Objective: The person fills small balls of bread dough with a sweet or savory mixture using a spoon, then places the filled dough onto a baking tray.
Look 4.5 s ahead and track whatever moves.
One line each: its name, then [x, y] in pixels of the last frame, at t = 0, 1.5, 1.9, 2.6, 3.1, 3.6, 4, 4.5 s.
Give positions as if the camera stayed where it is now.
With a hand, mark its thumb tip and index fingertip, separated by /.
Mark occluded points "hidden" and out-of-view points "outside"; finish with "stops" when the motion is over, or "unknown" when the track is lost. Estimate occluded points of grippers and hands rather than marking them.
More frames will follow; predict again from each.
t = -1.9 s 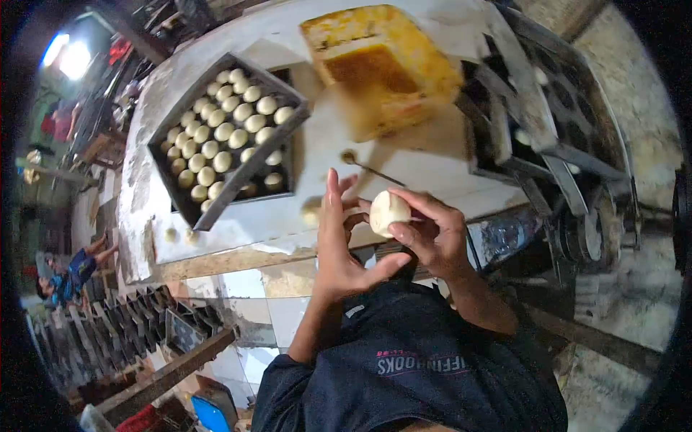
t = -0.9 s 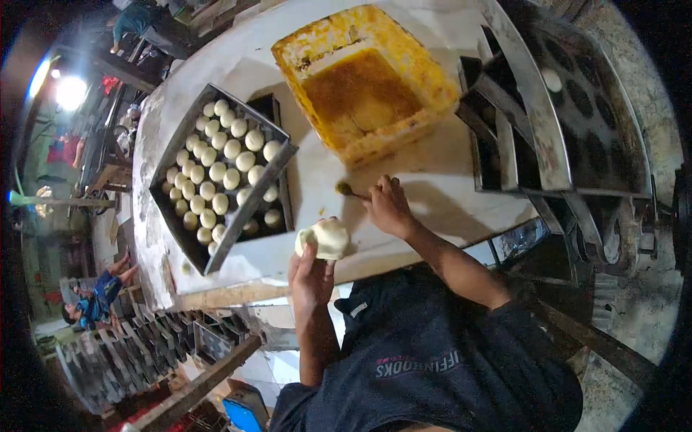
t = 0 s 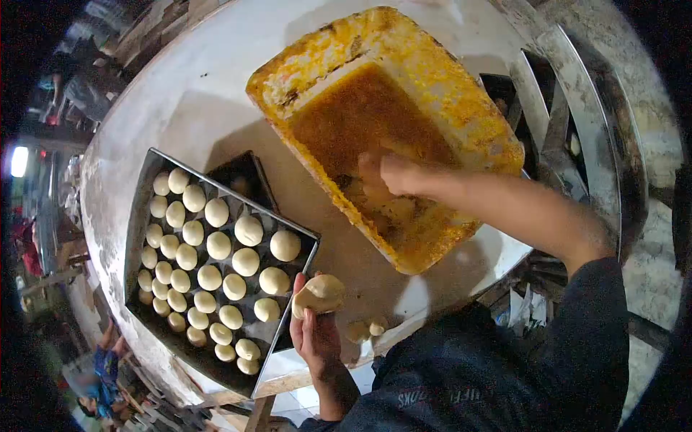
metal spoon: hidden [409, 254] [424, 259] stops
dough ball: [319, 295] [370, 368] [472, 366] outside outside [548, 398] [631, 291] [610, 141]
left hand: [306, 313]/[298, 278] [353, 388]/[354, 359] [474, 386]/[459, 363] outside outside [584, 369]/[566, 380] [616, 312]/[624, 285] [567, 355]/[566, 349]
right hand: [371, 175]/[374, 173] [424, 272]/[423, 261] [502, 357]/[491, 351] outside outside [578, 373]/[574, 368] [639, 304]/[639, 292] [613, 164]/[614, 135]

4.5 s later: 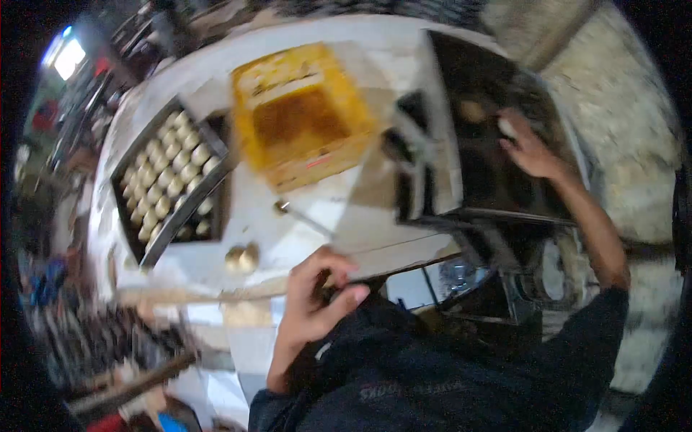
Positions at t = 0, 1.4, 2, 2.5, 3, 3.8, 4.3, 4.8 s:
metal spoon: [304, 219] [304, 219] [294, 215] [285, 123] [289, 148] [282, 210] [299, 227] [299, 227]
dough ball: [235, 259] [347, 333] [277, 271] [216, 207] [204, 198] [232, 214] [232, 237] [307, 372]
left hand: [365, 291]/[353, 268] [339, 368]/[324, 326] [251, 274]/[270, 259] [194, 199]/[209, 190] [187, 192]/[198, 181] [213, 210]/[227, 204] [250, 259]/[210, 234] [329, 393]/[309, 384]
right hand: [502, 141]/[500, 112] [350, 363]/[350, 337] [289, 233]/[285, 232] [276, 128]/[272, 118] [288, 137]/[289, 142] [295, 224]/[283, 210] [221, 257]/[226, 235] [326, 406]/[322, 386]

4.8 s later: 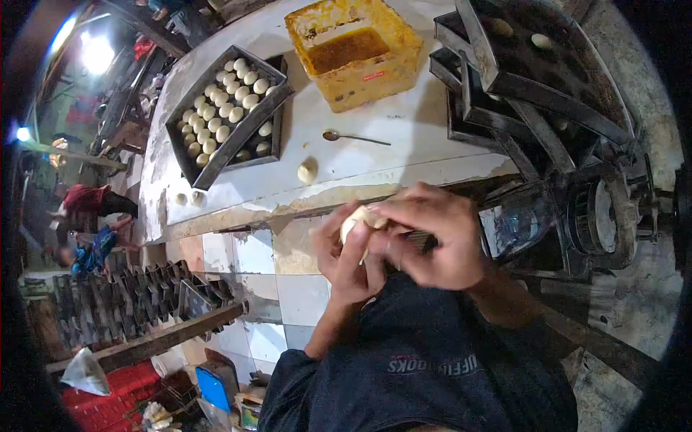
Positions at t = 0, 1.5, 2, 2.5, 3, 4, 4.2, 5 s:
metal spoon: [356, 138] [356, 138] [356, 138] [356, 138] [356, 138] [356, 138] [341, 132] [354, 56]
dough ball: [361, 225] [412, 126] [554, 56] [511, 59] stops
dough ball: [307, 172] [307, 172] [307, 172] [307, 172] [315, 161] [372, 180] [324, 158] [272, 85]
left hand: [385, 247]/[364, 220] [467, 100]/[431, 113] [564, 136]/[549, 103] [398, 175]/[392, 169] [321, 163]/[310, 159] [369, 177]/[378, 176] [302, 154]/[322, 149] [261, 83]/[274, 82]
right hand: [380, 246]/[379, 211] [460, 124]/[449, 107] [564, 44]/[545, 42] [539, 49]/[522, 5] [345, 156]/[347, 154] [388, 146]/[381, 142] [344, 134]/[344, 134] [358, 55]/[360, 56]

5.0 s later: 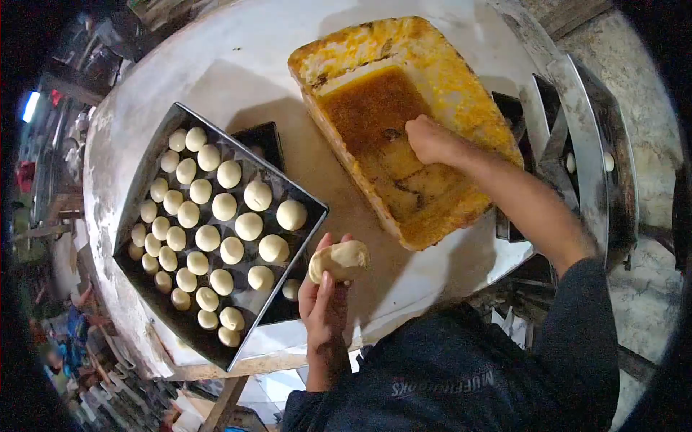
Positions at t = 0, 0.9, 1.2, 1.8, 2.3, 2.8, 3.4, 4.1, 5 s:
metal spoon: [402, 134] [408, 256] [399, 245] [401, 266] stops
dough ball: [338, 261] [391, 270] [362, 299] [464, 342] [507, 410] outside [480, 423] [621, 217] [612, 215]
dough ball: hidden hidden hidden hidden [220, 359] [220, 359] [220, 359] hidden [209, 350]
left hand: [328, 273]/[327, 238] [374, 280]/[390, 252] [353, 315]/[356, 289] [481, 353]/[453, 338] [518, 420]/[514, 412] outside [533, 412]/[508, 397] [601, 322]/[615, 297] [209, 335]/[208, 340]
right hand: [424, 149]/[423, 148] [446, 278]/[433, 262] [422, 272]/[414, 256] [486, 361]/[485, 345] [521, 409]/[528, 400] outside [505, 405]/[501, 406] [630, 235]/[625, 215] [553, 343]/[550, 335]

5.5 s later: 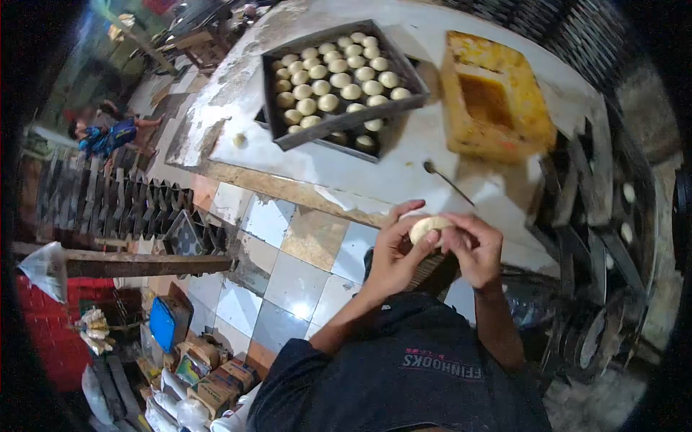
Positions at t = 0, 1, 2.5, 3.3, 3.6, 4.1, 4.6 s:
metal spoon: [448, 181] [448, 181] [480, 108] [482, 112] [447, 160] [449, 179] [449, 179]
dough ball: [429, 230] [557, 293] [429, 63] [445, 47] [439, 94] [454, 126] [578, 284]
left hand: [434, 237]/[432, 213] [522, 280]/[516, 252] [411, 91]/[417, 96] [427, 77]/[438, 85] [416, 115]/[428, 120] [421, 136]/[428, 135] [520, 284]/[517, 233]
right hand: [446, 229]/[441, 216] [549, 302]/[562, 282] [487, 109]/[488, 110] [492, 111]/[484, 104] [465, 176]/[458, 151] [456, 159]/[454, 153] [543, 277]/[552, 269]

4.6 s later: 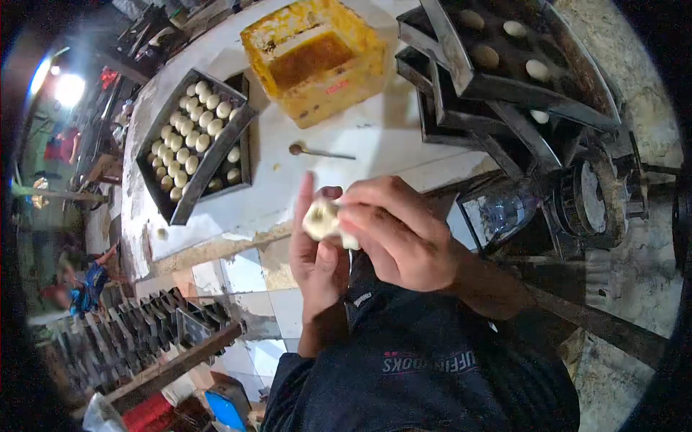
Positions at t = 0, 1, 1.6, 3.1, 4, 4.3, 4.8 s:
metal spoon: [321, 153] [321, 153] [321, 153] [321, 153] [321, 153] [321, 153] [292, 116]
dough ball: [327, 221] [239, 235] hidden [554, 47] stops
dough ball: [210, 155] [210, 155] hidden [173, 159] [373, 209] [314, 208] [211, 154]
left hand: [326, 244]/[311, 186] [198, 253]/[171, 212] [450, 145]/[430, 140] [182, 160]/[176, 162] [385, 219]/[380, 200] [296, 208]/[314, 200] [203, 163]/[218, 152]
right hand: [353, 218]/[352, 202] [217, 240]/[191, 220] [407, 148]/[386, 117] [250, 174]/[248, 160] [380, 188]/[368, 173] [311, 177]/[302, 174] [289, 112]/[288, 105]

